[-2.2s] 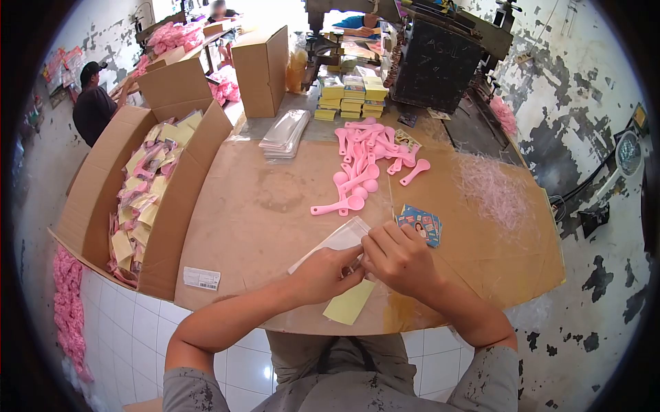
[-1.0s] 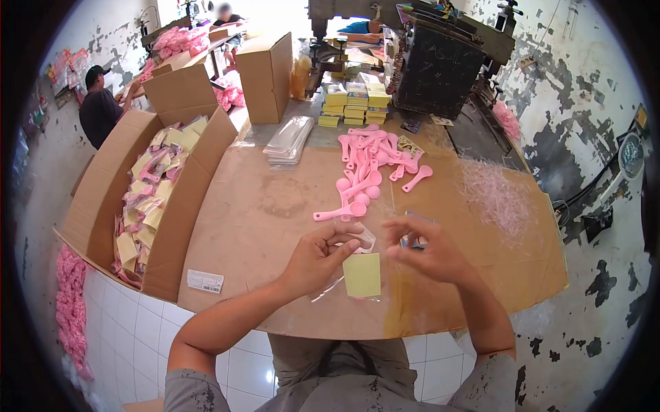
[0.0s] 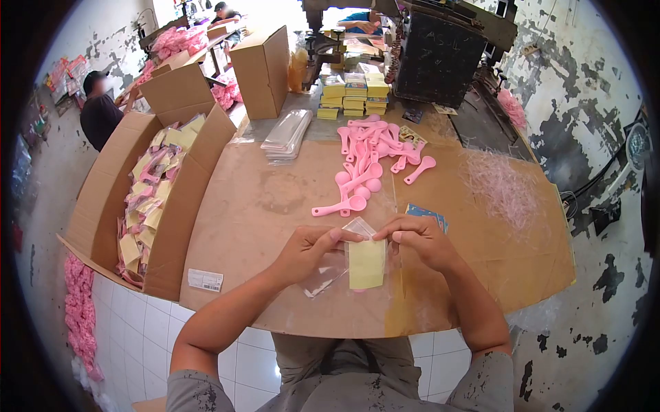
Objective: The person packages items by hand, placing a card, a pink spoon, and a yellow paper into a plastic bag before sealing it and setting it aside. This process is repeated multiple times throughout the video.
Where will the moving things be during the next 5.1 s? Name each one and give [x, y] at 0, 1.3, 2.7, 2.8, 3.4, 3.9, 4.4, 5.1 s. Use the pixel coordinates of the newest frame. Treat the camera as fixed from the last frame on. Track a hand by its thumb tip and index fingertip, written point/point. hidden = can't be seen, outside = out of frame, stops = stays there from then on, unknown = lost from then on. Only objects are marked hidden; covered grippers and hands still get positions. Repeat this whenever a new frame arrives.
clear packet with yellow card and pink spoon: [366, 264] [312, 181] hidden hidden hidden hidden hidden hidden
clear plastic bag: [334, 264] [334, 264] [334, 264] [334, 264] [334, 264] [342, 252] [343, 247] [344, 224]
blue picture card with yellow back: [428, 216] [428, 216] [428, 216] [428, 216] [419, 224] [380, 245] [369, 257] [381, 231]
left hand: [346, 244]/[358, 236] [291, 187]/[293, 177] [378, 375]/[402, 320] [362, 289]/[372, 264] [337, 244]/[332, 236] [343, 240]/[339, 233] [344, 234]/[340, 228] [336, 217]/[335, 206]
right hand: [389, 240]/[378, 236] [401, 224]/[397, 218] [525, 202]/[526, 188] [529, 196]/[529, 182] [431, 217]/[430, 208] [396, 246]/[389, 239] [381, 261]/[373, 253] [390, 239]/[385, 228]

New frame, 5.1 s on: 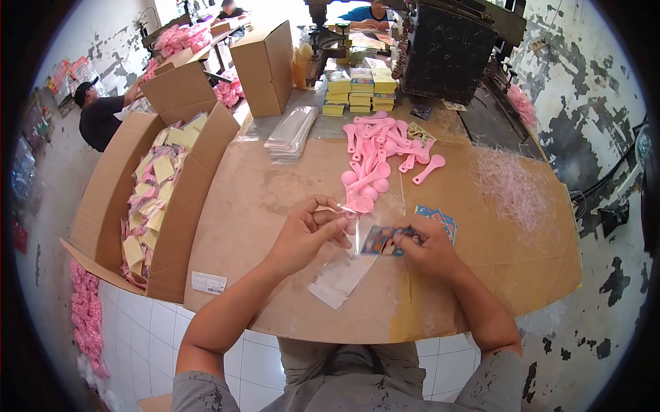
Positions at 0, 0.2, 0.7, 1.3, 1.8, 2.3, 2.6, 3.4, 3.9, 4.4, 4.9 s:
clear plastic bag: [349, 235] [353, 248] [359, 253] [345, 242] [343, 262] [347, 264] [345, 279] [344, 280] [341, 293] [343, 295] [353, 281]
blue picture card with yellow back: [388, 241] [399, 219] [378, 246] [331, 260] [330, 271] [339, 280] [321, 307] [310, 310] [297, 329] [312, 325] [332, 307]
pink plastic spoon: [352, 206] [352, 206] [352, 206] [371, 205] [391, 204] [354, 263] [357, 276] hidden hidden hidden hidden
left hand: [341, 221]/[340, 209] [351, 233]/[351, 213] [362, 256]/[367, 226] [345, 229]/[348, 202] [358, 245]/[363, 218] [361, 244]/[372, 232] [363, 252]/[375, 235] [355, 252]/[362, 222] [359, 266]/[361, 218] [361, 269]/[363, 222] [361, 265]/[372, 226]
right hand: [397, 243]/[392, 232] [410, 217]/[408, 201] [392, 235]/[390, 216] [354, 223]/[337, 204] [396, 202]/[405, 159] [386, 226]/[382, 204] [377, 255]/[366, 249] [387, 213]/[386, 198] [369, 233]/[371, 225] [368, 239]/[367, 229] [457, 196]/[460, 194]

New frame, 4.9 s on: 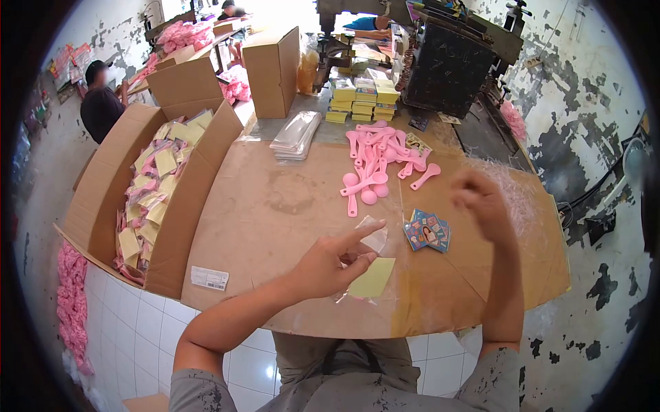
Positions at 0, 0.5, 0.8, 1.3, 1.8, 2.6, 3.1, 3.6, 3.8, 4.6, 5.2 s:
clear plastic bag: [371, 268] [373, 259] [376, 260] [381, 257] [382, 261] [358, 204] hidden hidden hidden hidden hidden
blue picture card with yellow back: [371, 278] [374, 265] [377, 263] [381, 257] [382, 260] [358, 202] hidden hidden hidden hidden hidden
pink plastic spoon: hidden hidden hidden [377, 280] [376, 285] [365, 234] hidden hidden hidden hidden hidden
clear plastic bag: [343, 282] [343, 282] [343, 282] [343, 282] [343, 282] [343, 282] [356, 258] [356, 262] [360, 261] [363, 255] [365, 254]
blue picture card with yellow back: [428, 233] [428, 233] [428, 233] [428, 233] [428, 233] [428, 233] [430, 235] [423, 230] [393, 260] [421, 216] [375, 246]
left hand: [369, 259]/[380, 223] [367, 240]/[372, 216] [367, 239]/[371, 218] [363, 239]/[371, 229] [365, 241]/[373, 233] [332, 210]/[335, 195] [358, 244]/[355, 226] [356, 244]/[358, 232] [358, 241]/[360, 233] [367, 247]/[361, 212] [369, 251]/[368, 218]
right hand: [456, 198]/[458, 196] [514, 199]/[512, 178] [393, 250]/[387, 230] [401, 235]/[394, 233] [400, 238]/[395, 233] [417, 225]/[410, 208] [431, 235]/[432, 218] [425, 238]/[423, 233] [395, 264]/[390, 258] [421, 221]/[418, 207] [397, 243]/[388, 238]

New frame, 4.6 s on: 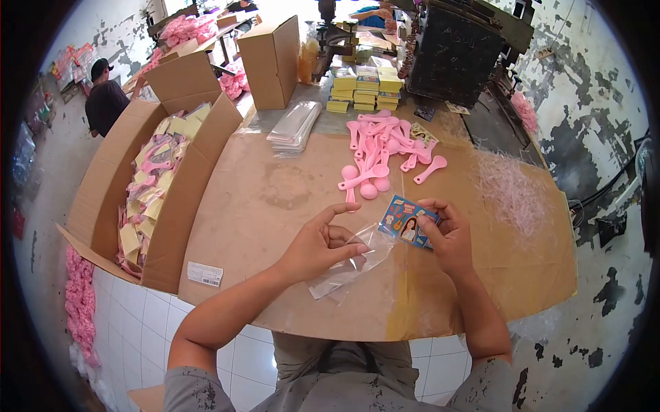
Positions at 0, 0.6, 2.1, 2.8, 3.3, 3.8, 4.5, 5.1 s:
clear plastic bag: [353, 257] [353, 257] [354, 269] [356, 277] [343, 292] [362, 282] [369, 271] [370, 265]
blue picture card with yellow back: [409, 222] [357, 256] [347, 280] [351, 292] [337, 303] [360, 294] [370, 278] [369, 267]
pink plastic spoon: [431, 169] [431, 169] [352, 276] hidden hidden hidden hidden hidden
left hand: [361, 247]/[357, 208] [364, 251]/[364, 215] [364, 248]/[375, 237] [362, 260]/[376, 230] [360, 264]/[369, 230] [365, 263]/[375, 231] [361, 242]/[363, 217] [356, 241]/[364, 232]
right hand: [421, 220]/[418, 204] [393, 243]/[384, 237] [400, 219]/[393, 200] [388, 245]/[385, 227] [368, 245]/[366, 234] [444, 198]/[447, 203] [413, 245]/[407, 221] [393, 236]/[387, 230]

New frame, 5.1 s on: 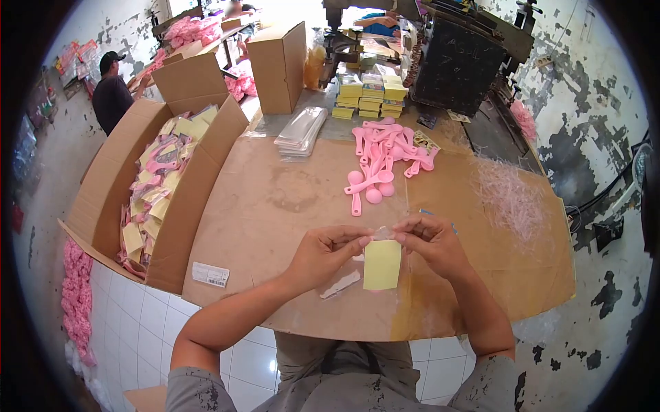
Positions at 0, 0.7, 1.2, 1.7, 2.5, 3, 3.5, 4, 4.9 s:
clear plastic bag: [382, 264] [383, 265] [379, 246] hidden hidden hidden hidden hidden hidden
blue picture card with yellow back: [382, 265] [383, 265] [379, 246] hidden hidden hidden hidden hidden hidden
pink plastic spoon: hidden [377, 293] [376, 276] hidden hidden hidden hidden hidden hidden
clear plastic bag: [343, 278] [343, 278] [343, 278] [343, 278] [357, 250] [359, 251] [357, 255] [371, 261] [361, 250]
blue picture card with yellow back: [422, 240] [422, 240] [431, 237] [436, 235] [396, 248] [410, 217] [409, 220] [393, 245] [347, 263]
left hand: [365, 242]/[372, 234] [363, 242]/[371, 236] [362, 249]/[367, 233] [353, 239]/[356, 226] [355, 223]/[355, 222] [364, 231]/[362, 207] [368, 245]/[367, 217] [375, 261]/[381, 229] [369, 235]/[373, 215]
right hand: [399, 238]/[394, 232] [402, 245]/[395, 230] [405, 241]/[399, 221] [442, 230]/[444, 219] [394, 254]/[393, 242] [415, 223]/[414, 206] [414, 224]/[412, 209] [392, 245]/[391, 229] [367, 191]/[359, 181]

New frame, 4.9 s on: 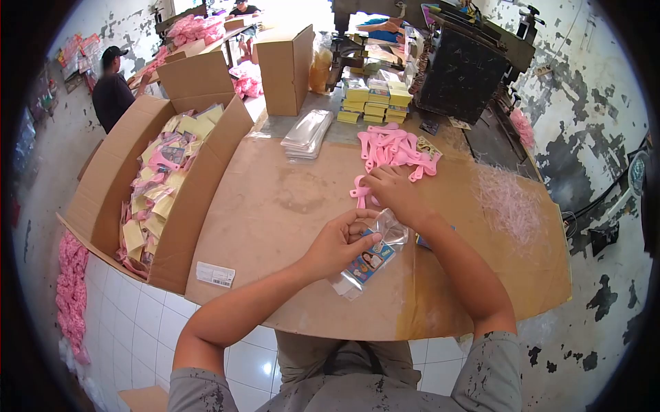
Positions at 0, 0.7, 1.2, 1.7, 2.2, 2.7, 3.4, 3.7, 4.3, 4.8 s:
clear plastic bag: [373, 250] [375, 261] [379, 265] [376, 267] [387, 263] [377, 271] [378, 275] [379, 272] [385, 264] [388, 259]
blue picture card with yellow back: [369, 260] [372, 266] [374, 272] [369, 279] [385, 271] [375, 280] [370, 288] [376, 282] [382, 270] [387, 260]
pink plastic spoon: [368, 190] [411, 224] [408, 228] [369, 279] [389, 253] hidden hidden hidden hidden hidden
left hand: [378, 236]/[382, 217] [382, 248]/[386, 227] [385, 248]/[390, 233] [385, 248]/[391, 237] [392, 269]/[403, 238] [380, 252]/[385, 224] [381, 262]/[393, 233] [382, 248]/[389, 224] [379, 237]/[383, 213] [376, 236]/[382, 230]
right hand: [374, 194]/[366, 184] [416, 218]/[425, 188] [413, 222]/[423, 196] [406, 241]/[398, 236] [413, 242]/[412, 231] [396, 240]/[396, 227] [424, 213]/[430, 209] [517, 200]/[514, 191] [415, 246]/[411, 220] [404, 237]/[398, 230]

